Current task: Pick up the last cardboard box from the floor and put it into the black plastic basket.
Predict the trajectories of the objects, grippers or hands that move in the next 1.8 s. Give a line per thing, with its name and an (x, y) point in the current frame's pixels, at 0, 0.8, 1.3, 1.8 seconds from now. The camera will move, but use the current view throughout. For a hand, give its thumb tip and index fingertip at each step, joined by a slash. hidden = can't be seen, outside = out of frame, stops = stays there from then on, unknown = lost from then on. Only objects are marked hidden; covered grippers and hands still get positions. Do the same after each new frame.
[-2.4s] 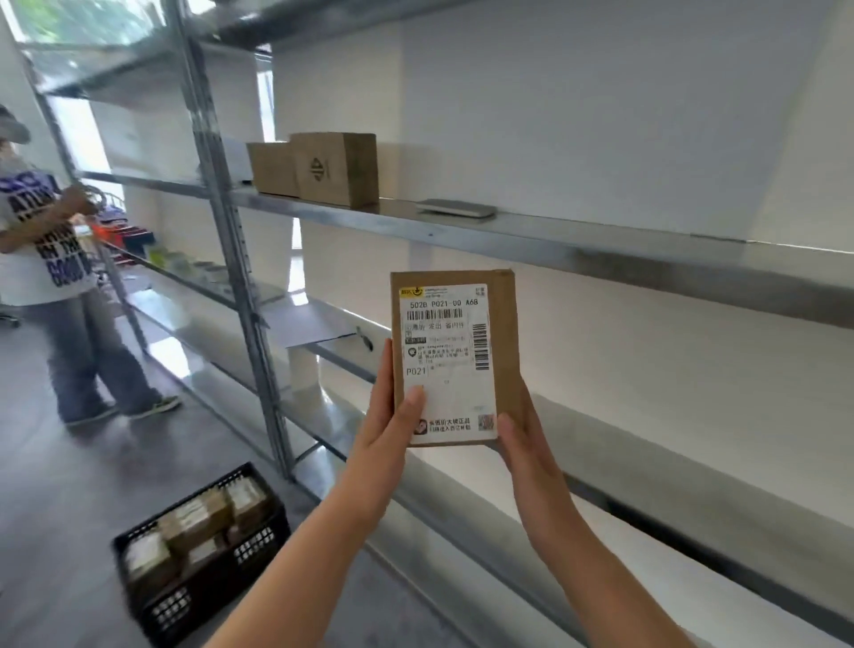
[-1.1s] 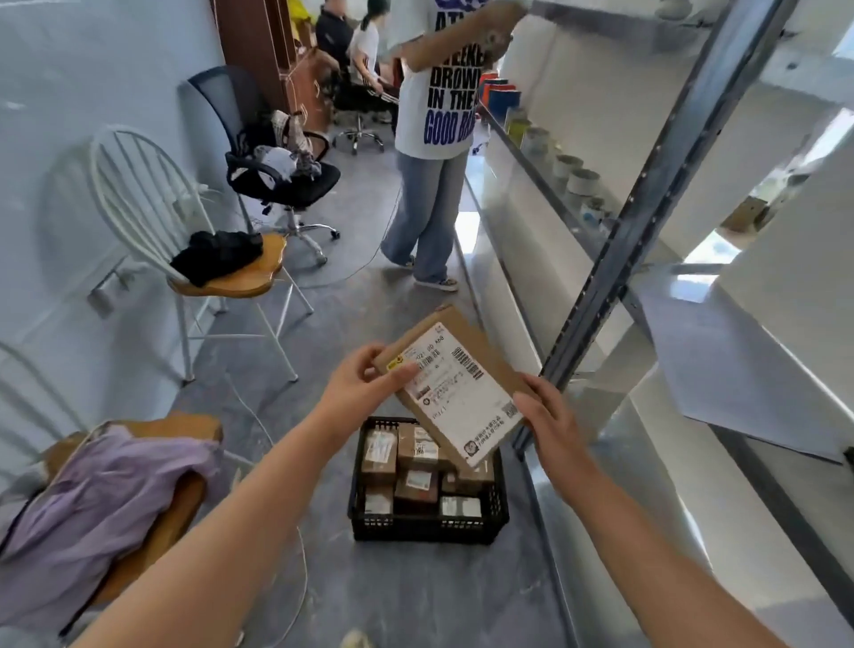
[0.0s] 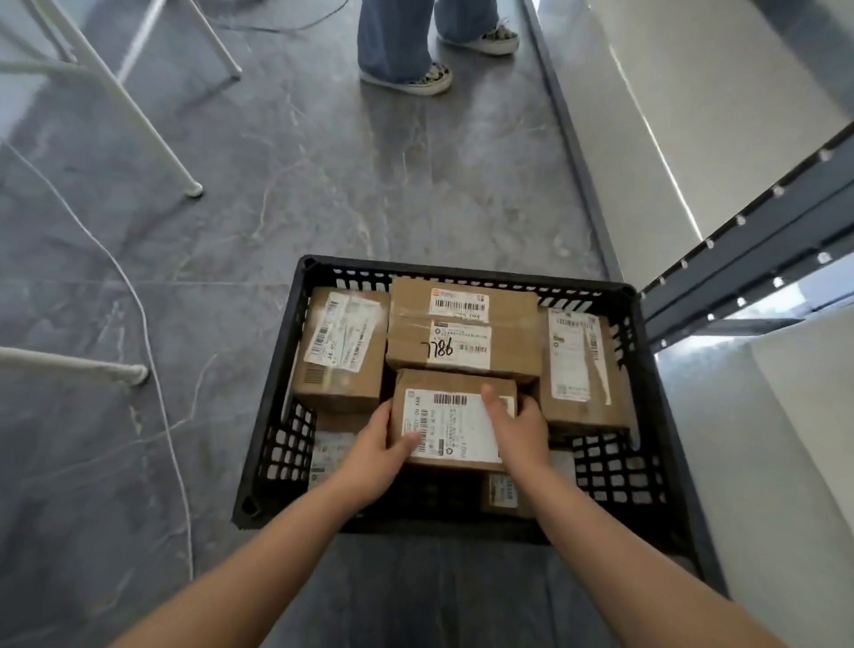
left hand: (418, 432)/(406, 397) (342, 403)/(331, 406) (282, 372)/(263, 332) (296, 351)/(281, 347)
right hand: (482, 386)/(494, 395) (567, 435)/(584, 379) (631, 408)/(653, 359) (625, 375)/(647, 331)

